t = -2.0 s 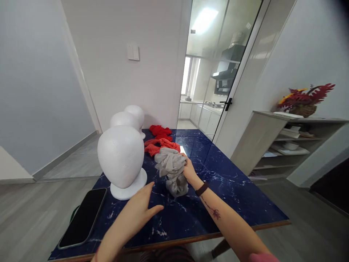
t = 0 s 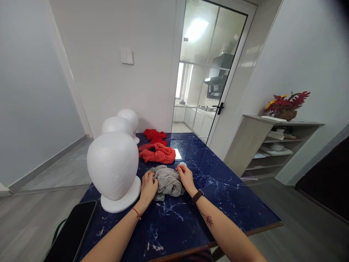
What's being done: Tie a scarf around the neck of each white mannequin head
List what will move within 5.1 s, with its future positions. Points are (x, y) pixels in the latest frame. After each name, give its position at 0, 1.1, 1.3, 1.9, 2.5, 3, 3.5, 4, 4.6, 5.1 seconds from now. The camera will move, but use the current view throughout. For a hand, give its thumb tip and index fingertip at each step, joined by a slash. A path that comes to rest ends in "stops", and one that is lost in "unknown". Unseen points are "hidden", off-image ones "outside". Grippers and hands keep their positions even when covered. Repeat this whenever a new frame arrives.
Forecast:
left hand: (154, 178)/(157, 176) (167, 195)/(169, 202) (186, 220)/(181, 225) (170, 209)/(173, 201) (167, 254)/(172, 249) (163, 261)/(162, 253) (157, 255)/(156, 248) (152, 255)/(152, 250) (151, 260)/(157, 237) (151, 254)/(157, 231)
right hand: (178, 166)/(177, 168) (194, 160)/(193, 165) (202, 159)/(198, 164) (180, 205)/(176, 210) (176, 244)/(166, 251) (172, 253)/(162, 260) (164, 253)/(156, 256) (160, 253)/(151, 258) (161, 241)/(155, 240) (160, 237)/(155, 232)

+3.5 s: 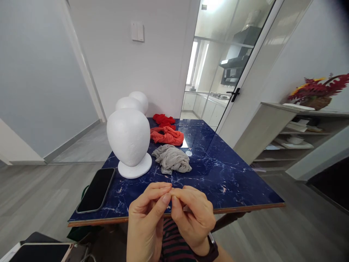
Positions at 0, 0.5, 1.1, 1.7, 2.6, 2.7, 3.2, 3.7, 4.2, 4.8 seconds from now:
white foam mannequin head: (129, 140) (129, 140) (129, 140) (129, 140) (129, 140) (129, 140) (129, 140) (129, 141) (130, 143) (170, 135)
gray scarf: (172, 159) (172, 159) (172, 159) (172, 159) (172, 159) (172, 159) (172, 159) (166, 159) (201, 158) (207, 156)
left hand: (170, 195)/(168, 192) (165, 197)/(165, 194) (162, 206)/(168, 189) (162, 203)/(168, 187) (149, 200)/(156, 190) (148, 200)/(156, 191) (146, 199)/(153, 194) (140, 165)/(118, 153) (146, 164)/(136, 156) (174, 154)/(163, 145)
right hand: (175, 197)/(168, 197) (171, 197)/(164, 198) (171, 193)/(167, 191) (170, 192)/(166, 187) (159, 193)/(156, 192) (159, 194)/(158, 197) (160, 201)/(165, 202) (161, 160)/(165, 147) (203, 153)/(199, 147) (213, 150)/(212, 146)

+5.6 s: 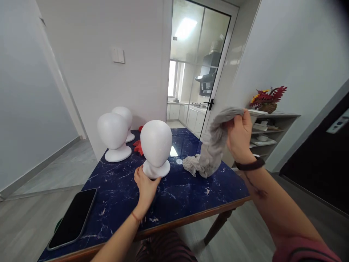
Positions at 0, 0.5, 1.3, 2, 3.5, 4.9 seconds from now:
gray scarf: (213, 148) (179, 201) (172, 191) (163, 175) (165, 160) (167, 204)
left hand: (162, 177)/(145, 165) (159, 197)/(161, 194) (110, 198)/(114, 187) (110, 173)/(113, 164) (112, 172)/(118, 167) (161, 200)/(162, 211)
right hand: (234, 112)/(234, 113) (170, 247)/(172, 222) (191, 178)/(188, 183) (205, 167)/(203, 165) (206, 140)/(206, 146) (180, 205)/(159, 183)

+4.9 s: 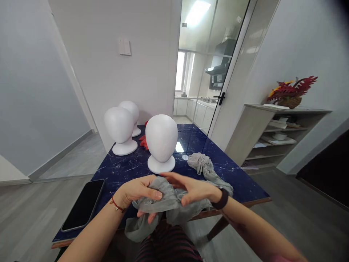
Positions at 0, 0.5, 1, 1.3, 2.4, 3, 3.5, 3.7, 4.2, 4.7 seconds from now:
gray scarf: (169, 202) (163, 140) (160, 110) (189, 144) (166, 178) (162, 180) (162, 180) (162, 180) (170, 181) (180, 169)

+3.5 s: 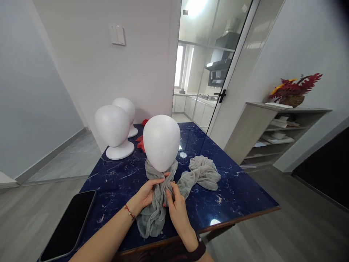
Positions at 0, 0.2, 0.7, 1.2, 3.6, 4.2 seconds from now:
gray scarf: (162, 191) (163, 191) (172, 193) (183, 178) (158, 156) (166, 178)
left hand: (164, 180)/(170, 173) (166, 183)/(169, 174) (166, 184)/(170, 177) (166, 185)/(170, 174) (157, 175)/(169, 179) (165, 178)/(168, 183)
right hand: (168, 191)/(166, 183) (167, 194)/(168, 184) (197, 245)/(192, 226) unknown

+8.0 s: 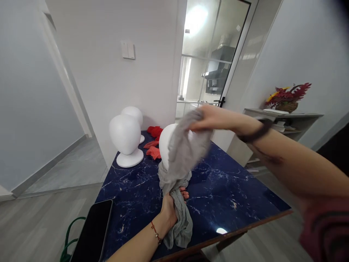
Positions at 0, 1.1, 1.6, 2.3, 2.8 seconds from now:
gray scarf: (177, 171) (184, 195) (186, 206) stops
left hand: (173, 185)/(184, 189) (183, 187)/(190, 191) (186, 208)/(185, 202) (180, 209)/(186, 203) (186, 196)/(193, 200)
right hand: (188, 131)/(190, 132) (205, 194)/(199, 190) (195, 197)/(195, 187) (198, 210)/(195, 203) (188, 217)/(183, 214)

